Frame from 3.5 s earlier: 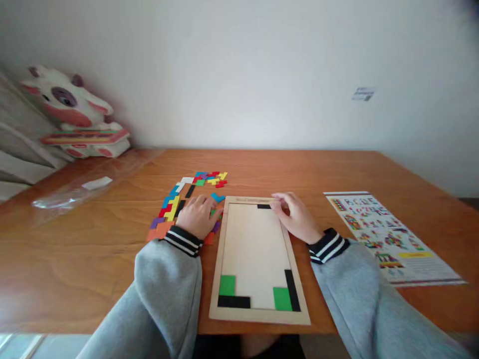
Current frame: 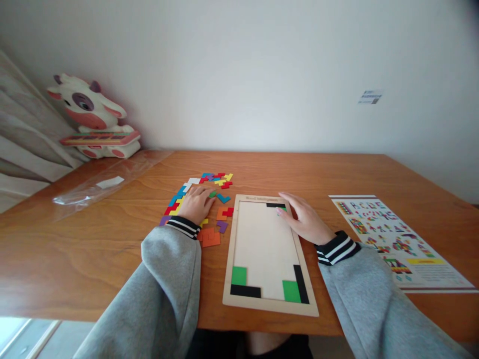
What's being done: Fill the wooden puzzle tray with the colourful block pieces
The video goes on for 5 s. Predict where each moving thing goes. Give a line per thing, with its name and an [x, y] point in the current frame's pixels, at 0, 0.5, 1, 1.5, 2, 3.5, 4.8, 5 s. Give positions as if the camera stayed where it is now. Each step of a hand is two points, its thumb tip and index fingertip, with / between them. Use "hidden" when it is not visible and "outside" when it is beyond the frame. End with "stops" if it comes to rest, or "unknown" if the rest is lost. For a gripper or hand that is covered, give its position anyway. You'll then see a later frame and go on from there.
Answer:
green square block: [213, 194] [217, 195] [248, 219] [249, 219] [244, 213] [249, 205] stops
black bar block: [198, 192] [198, 192] [198, 192] [198, 192] [198, 192] [198, 192] [246, 211] [247, 213]
left hand: [213, 197]/[215, 193] [221, 196]/[217, 187] [252, 225]/[250, 221] [251, 227]/[249, 218] [242, 219]/[242, 212] [247, 220]/[250, 211] [242, 217]/[248, 218] [243, 218]/[250, 216]
right hand: [279, 210]/[277, 194] [283, 204]/[281, 192] [280, 206]/[278, 200] [279, 208]/[276, 203] [279, 209]/[276, 203] [278, 212]/[273, 208] stops

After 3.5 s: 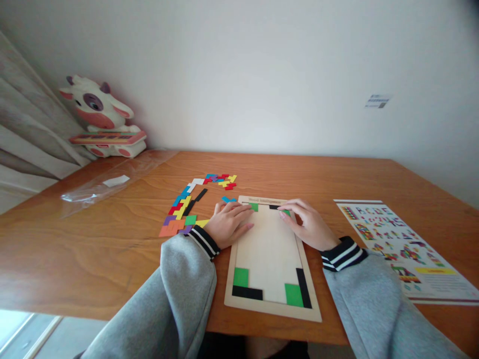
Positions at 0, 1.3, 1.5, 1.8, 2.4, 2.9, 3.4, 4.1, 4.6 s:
black bar block: [201, 194] [251, 213] [251, 216] [248, 214] [247, 213] hidden hidden [240, 204] [240, 208]
left hand: [251, 223]/[254, 213] [246, 220]/[252, 220] [247, 221]/[254, 219] [248, 221]/[252, 219] [251, 222]/[248, 221] [255, 229]/[251, 206] [252, 225]/[253, 210] [254, 227]/[255, 211] [244, 214]/[241, 203]

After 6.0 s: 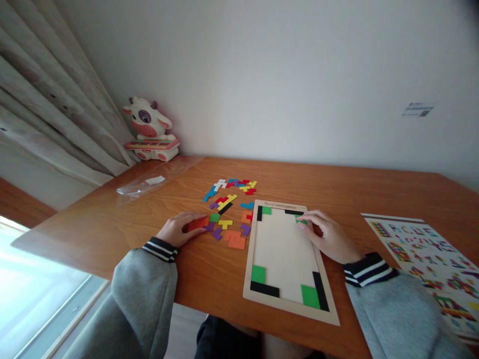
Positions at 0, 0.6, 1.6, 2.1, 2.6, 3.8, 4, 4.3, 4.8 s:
orange notched block: [193, 226] [192, 227] [276, 216] [284, 221] [274, 218] [271, 235] [272, 236] [269, 231] [265, 246]
orange notched block: [202, 222] [202, 223] [290, 219] [293, 218] [298, 210] [287, 231] [290, 225] [290, 227] [291, 239]
left hand: [204, 230]/[206, 217] [205, 229]/[205, 220] [293, 221]/[286, 220] [294, 228]/[287, 218] [271, 221]/[270, 221] [271, 244]/[272, 233] [269, 234]/[271, 231] [270, 227]/[269, 218] [272, 238]/[270, 236]
right hand: [302, 225]/[297, 222] [301, 225]/[296, 222] [297, 227]/[294, 218] [295, 223]/[293, 223] [305, 215]/[303, 215] [289, 238]/[285, 225] [290, 236]/[285, 220] [289, 237]/[287, 224] [287, 237]/[288, 232]

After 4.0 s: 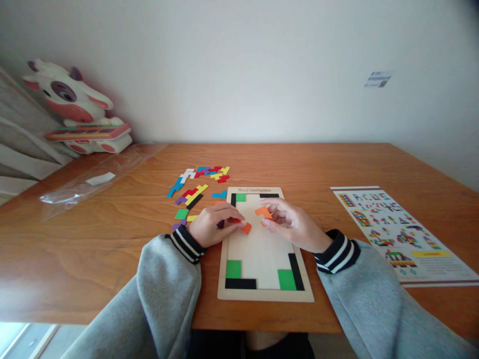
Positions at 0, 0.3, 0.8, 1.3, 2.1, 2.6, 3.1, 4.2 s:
orange notched block: [245, 227] [241, 223] [238, 239] [241, 233] [247, 234] stops
orange notched block: [263, 212] [264, 214] [265, 227] [258, 231] [256, 227] stops
left hand: [242, 225]/[245, 221] [242, 218]/[241, 207] [246, 229]/[245, 226] [238, 240]/[243, 228] [244, 242]/[249, 231] [248, 242]/[251, 232] [215, 200]/[219, 188] [215, 213]/[218, 205]
right hand: [264, 223]/[259, 207] [263, 225]/[260, 211] [261, 227]/[262, 220] [259, 238]/[254, 225] [258, 240]/[250, 236] [258, 236]/[248, 228] [262, 224]/[258, 211] [272, 212]/[266, 203]

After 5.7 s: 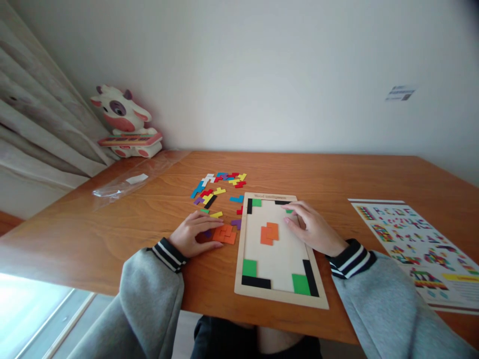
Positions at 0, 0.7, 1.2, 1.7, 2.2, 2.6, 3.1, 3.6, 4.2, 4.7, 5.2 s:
orange notched block: [223, 229] [222, 231] [225, 231] [214, 229] [223, 231] [229, 235] [226, 231] [280, 215] [278, 214] [260, 220] [260, 222]
orange notched block: [228, 237] [228, 237] [228, 237] [228, 237] [228, 237] [234, 238] [233, 231] [288, 211] [284, 209] [286, 211] [291, 206]
left hand: [220, 243]/[224, 225] [222, 242]/[223, 225] [226, 245]/[228, 227] [214, 237]/[218, 221] [224, 240]/[229, 225] [233, 245]/[238, 227] [235, 239]/[237, 222] [292, 223]/[293, 205] [287, 224]/[284, 207] [263, 231]/[263, 218] [260, 232]/[264, 220]
right hand: [287, 219]/[281, 210] [287, 219]/[280, 209] [287, 219]/[279, 210] [287, 220]/[280, 210] [286, 220]/[279, 210] [286, 220]/[279, 211] [286, 220]/[278, 210] [287, 225]/[277, 211] [289, 219]/[278, 209] [292, 207]/[288, 203] [288, 209]/[288, 202]

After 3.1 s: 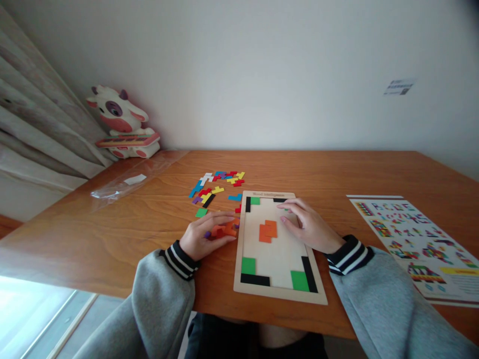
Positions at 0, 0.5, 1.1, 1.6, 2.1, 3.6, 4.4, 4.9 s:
orange notched block: [265, 235] [265, 235] [265, 235] [265, 235] [265, 235] [256, 241] [250, 246] [251, 249]
orange notched block: [272, 228] [272, 228] [272, 228] [272, 228] [272, 228] [281, 230] [288, 233] [287, 237]
orange notched block: [224, 229] [277, 212] [275, 212] [258, 218] [257, 221] [258, 233] [252, 238] [253, 233]
orange notched block: [232, 229] [286, 208] [281, 205] [285, 208] [290, 203] [283, 221] [289, 223] [287, 228]
left hand: [233, 238]/[234, 221] [290, 221]/[290, 202] [284, 221]/[281, 205] [261, 229]/[261, 216] [258, 230]/[262, 218] [258, 251]/[263, 228] [252, 253]/[256, 231] [251, 247]/[254, 225]
right hand: [284, 217]/[276, 208] [284, 222]/[275, 208] [287, 216]/[276, 206] [290, 204]/[286, 200] [286, 207]/[287, 199] [282, 237]/[277, 217] [286, 236]/[283, 218] [284, 241]/[280, 222]

